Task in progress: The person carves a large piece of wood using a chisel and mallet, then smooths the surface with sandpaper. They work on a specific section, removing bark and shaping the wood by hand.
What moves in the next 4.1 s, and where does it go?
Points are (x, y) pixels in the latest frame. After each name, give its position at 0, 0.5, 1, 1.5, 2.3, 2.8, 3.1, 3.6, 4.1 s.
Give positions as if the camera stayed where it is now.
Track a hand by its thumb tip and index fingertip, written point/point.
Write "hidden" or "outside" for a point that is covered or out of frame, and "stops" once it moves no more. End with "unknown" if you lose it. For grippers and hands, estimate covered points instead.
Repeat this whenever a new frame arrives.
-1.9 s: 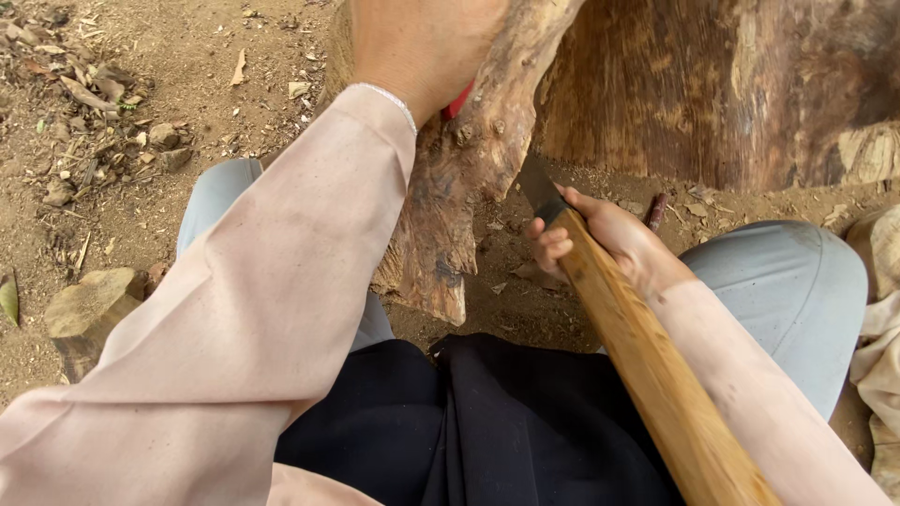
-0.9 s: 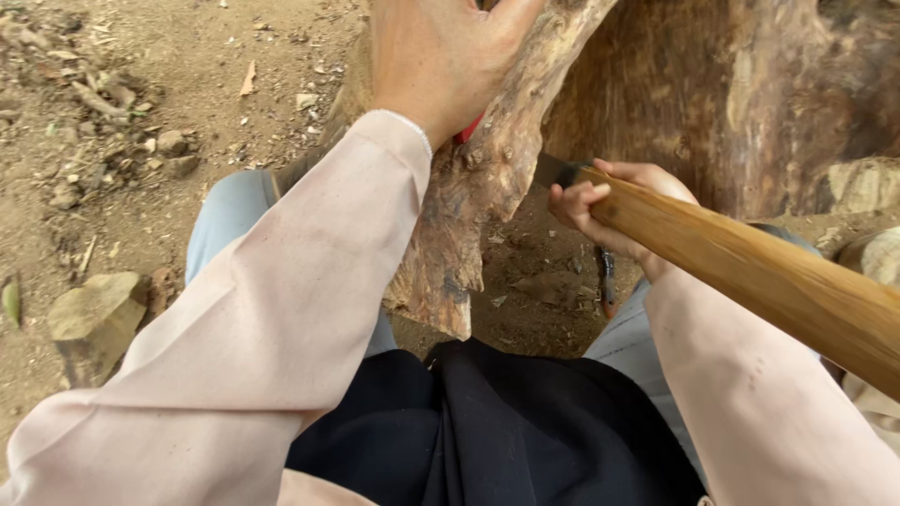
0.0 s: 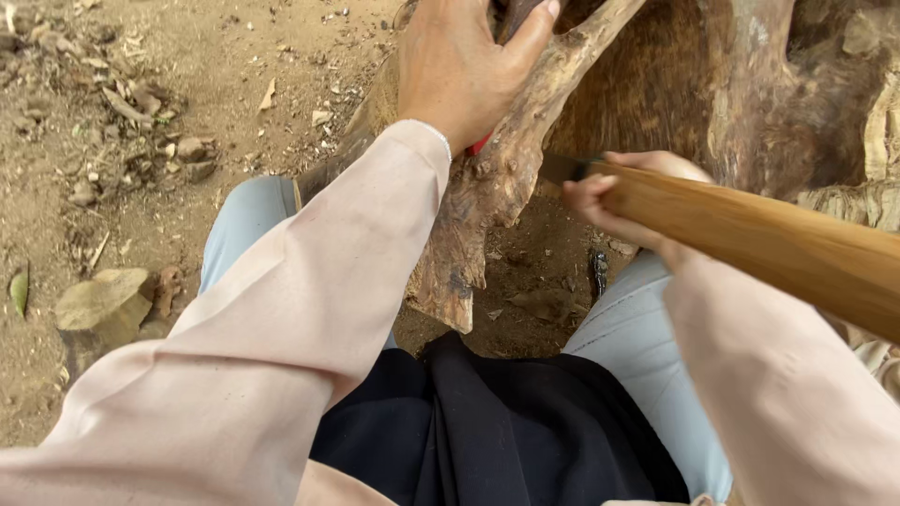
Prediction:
long wooden-handled chisel: (731, 232) (745, 217) (726, 255) (640, 244) (644, 345) (757, 443) hidden hidden hidden
brush with red-tipped wooden handle: (480, 141) (480, 144) (479, 146) (479, 124) (480, 88) (483, 115) (507, 149) (563, 158) hidden
left hand: (552, 4)/outside (548, 12)/outside (550, 13)/(510, 18) unknown
right hand: (612, 157)/(586, 185) (637, 140)/(607, 175) (620, 122)/(602, 140) (595, 82)/(581, 96) (551, 187)/(555, 149) (704, 479)/(765, 450) (745, 399)/(763, 387) (603, 240)/(611, 151) (587, 150)/(583, 145)

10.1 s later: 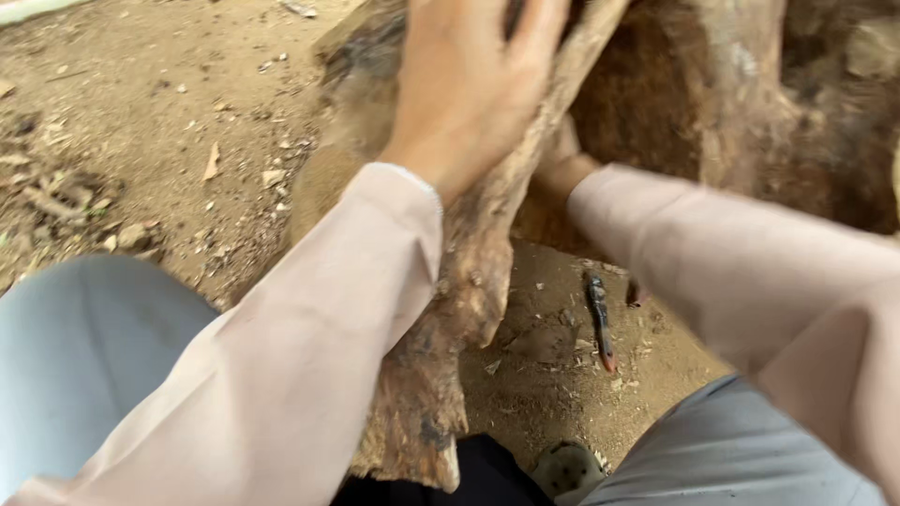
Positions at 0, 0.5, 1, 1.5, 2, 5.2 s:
left hand: outside outside/(546, 36) unknown
right hand: (504, 149)/(518, 140) (486, 153)/(498, 141) (505, 173)/(515, 158) (482, 179)/(488, 159) (469, 186)/(473, 165) (497, 176)/(493, 131)

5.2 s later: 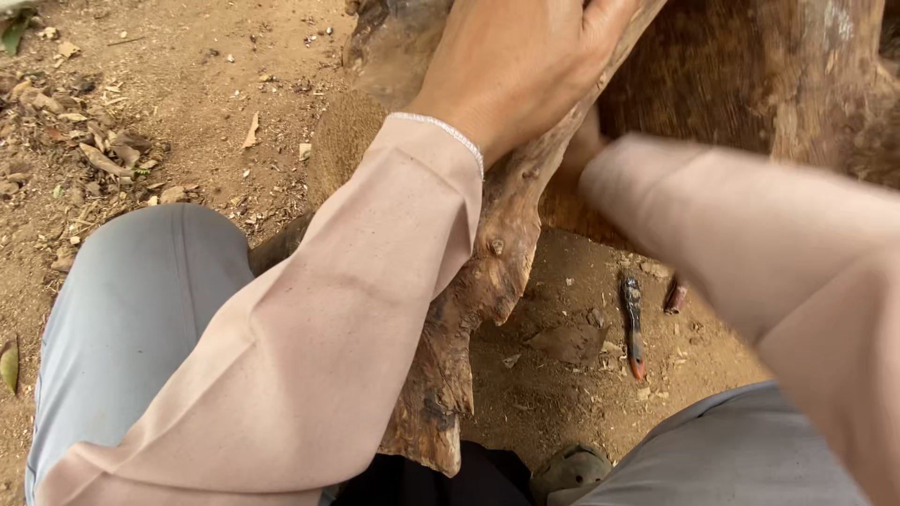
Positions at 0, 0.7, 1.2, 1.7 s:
left hand: outside/(605, 13) outside/(610, 20) outside outside/(623, 2)
right hand: (533, 166)/(533, 117) (548, 149)/(554, 112) (544, 173)/(542, 138) (560, 155)/(550, 122)

